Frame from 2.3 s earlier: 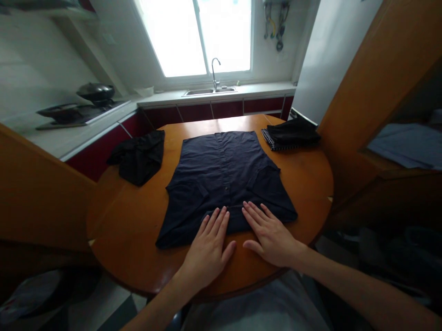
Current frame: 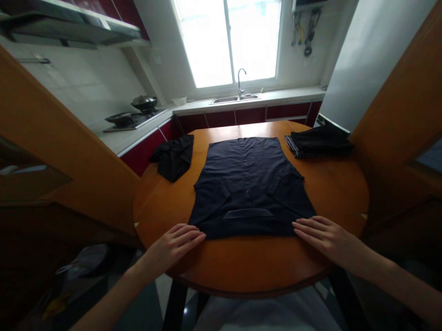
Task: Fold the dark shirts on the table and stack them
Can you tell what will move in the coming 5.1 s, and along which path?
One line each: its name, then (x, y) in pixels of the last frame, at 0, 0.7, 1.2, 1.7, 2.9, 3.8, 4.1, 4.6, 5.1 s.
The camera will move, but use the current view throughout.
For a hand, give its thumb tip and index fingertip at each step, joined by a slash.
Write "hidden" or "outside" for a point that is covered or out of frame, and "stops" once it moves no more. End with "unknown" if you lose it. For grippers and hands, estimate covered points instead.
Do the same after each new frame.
navy button-up shirt: (247, 186) (247, 183) (246, 172) (245, 165) stops
left hand: (192, 244)/(208, 238) (193, 230)/(199, 231) (195, 196)/(197, 200) (211, 166)/(208, 173) (214, 158)/(213, 163) (241, 169)/(240, 159) (220, 170)/(217, 163) (208, 183)/(212, 171) (194, 190)/(213, 181)
right hand: (313, 236)/(294, 233) (308, 226)/(299, 224) (302, 194)/(297, 194) (278, 161)/(279, 167) (271, 154)/(271, 159) (250, 166)/(253, 157) (268, 165)/(272, 156) (280, 168)/(276, 161) (286, 181)/(270, 178)

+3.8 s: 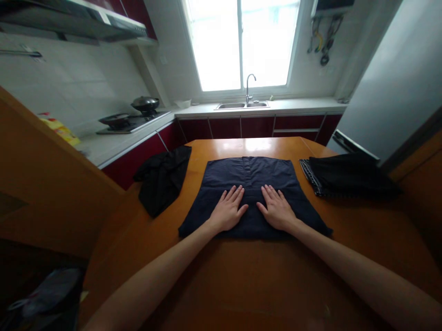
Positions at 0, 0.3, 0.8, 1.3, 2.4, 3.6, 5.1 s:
navy button-up shirt: (251, 198) (251, 198) (251, 198) (251, 198) (251, 236) (252, 233) (256, 241)
left hand: (246, 206)/(245, 190) (219, 204)/(215, 191) (200, 230)/(207, 211) (179, 239)/(206, 227) (201, 227)/(194, 231) (208, 219)/(209, 211) (233, 286)/(236, 253)
right hand: (258, 203)/(261, 188) (281, 202)/(285, 188) (302, 219)/(295, 204) (309, 238)/(286, 227) (297, 216)/(298, 219) (297, 213)/(297, 213) (292, 280)/(287, 247)

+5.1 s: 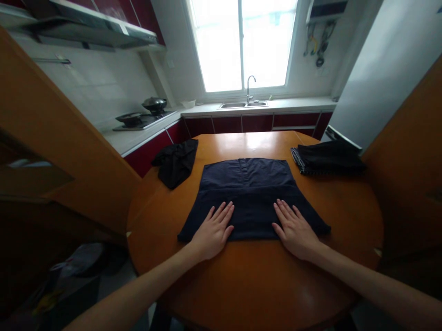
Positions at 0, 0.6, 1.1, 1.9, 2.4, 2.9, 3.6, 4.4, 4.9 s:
left hand: (232, 226)/(235, 206) (203, 213)/(201, 195) (250, 209)/(252, 193) (242, 214)/(243, 197) (235, 228)/(236, 205) (200, 202)/(197, 186) (214, 165)/(209, 164) (213, 165)/(208, 165) (202, 158)/(200, 159)
right hand: (274, 224)/(273, 205) (293, 204)/(293, 188) (253, 207)/(253, 192) (260, 210)/(260, 193) (273, 220)/(275, 202) (295, 188)/(293, 179) (278, 161)/(278, 159) (278, 161)/(278, 161) (288, 152)/(290, 153)

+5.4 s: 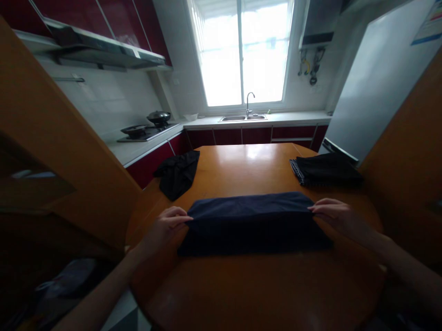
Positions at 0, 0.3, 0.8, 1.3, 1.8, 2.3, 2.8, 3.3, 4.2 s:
left hand: (188, 220)/(193, 219) (191, 230)/(198, 229) (206, 234)/(215, 231) (212, 227)/(212, 230) (220, 239)/(235, 237) (230, 227)/(230, 226) (227, 242)/(230, 240) (236, 232)/(238, 235) (245, 253)/(245, 257)

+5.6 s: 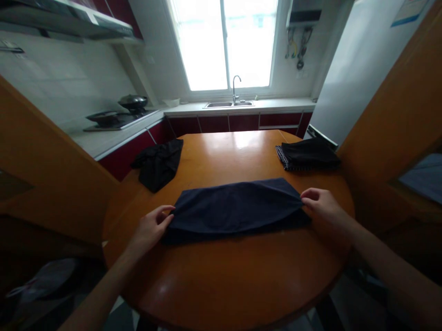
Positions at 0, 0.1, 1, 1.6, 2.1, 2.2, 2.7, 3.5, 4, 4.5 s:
left hand: (177, 215)/(176, 211) (175, 217)/(175, 213) (221, 232)/(231, 213) (239, 199)/(239, 186) (194, 194)/(193, 185) (193, 194)/(191, 184) (219, 248)/(232, 233) (182, 204)/(180, 199) (193, 191)/(189, 189) (190, 188)/(185, 189)
right hand: (302, 199)/(300, 199) (305, 201)/(303, 201) (256, 217)/(249, 201) (241, 198)/(239, 184) (273, 188)/(276, 178) (275, 188)/(278, 178) (248, 242)/(238, 219) (273, 197)/(271, 191) (279, 180)/(279, 179) (278, 177)/(280, 176)

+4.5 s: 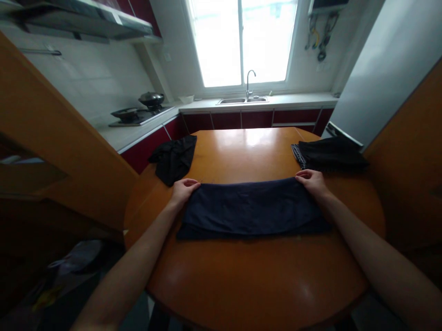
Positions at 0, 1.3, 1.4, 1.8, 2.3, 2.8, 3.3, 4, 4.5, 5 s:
navy button-up shirt: (251, 209) (253, 207) (253, 207) (253, 207) (253, 207) (251, 207) (248, 198) stops
left hand: (203, 184)/(198, 184) (251, 246)/(257, 231) (250, 244)/(257, 232) (242, 236)/(254, 230) (186, 223)/(198, 219) (185, 216)/(193, 216) (193, 171)/(194, 172) (213, 165)/(218, 158) (232, 153)/(231, 155) (238, 166)/(242, 159)
right hand: (294, 177)/(295, 176) (260, 237)/(250, 216) (261, 236)/(251, 219) (267, 240)/(258, 222) (326, 217)/(309, 211) (323, 210)/(311, 209) (300, 160)/(300, 165) (272, 154)/(272, 152) (245, 158)/(245, 153) (245, 159)/(242, 155)

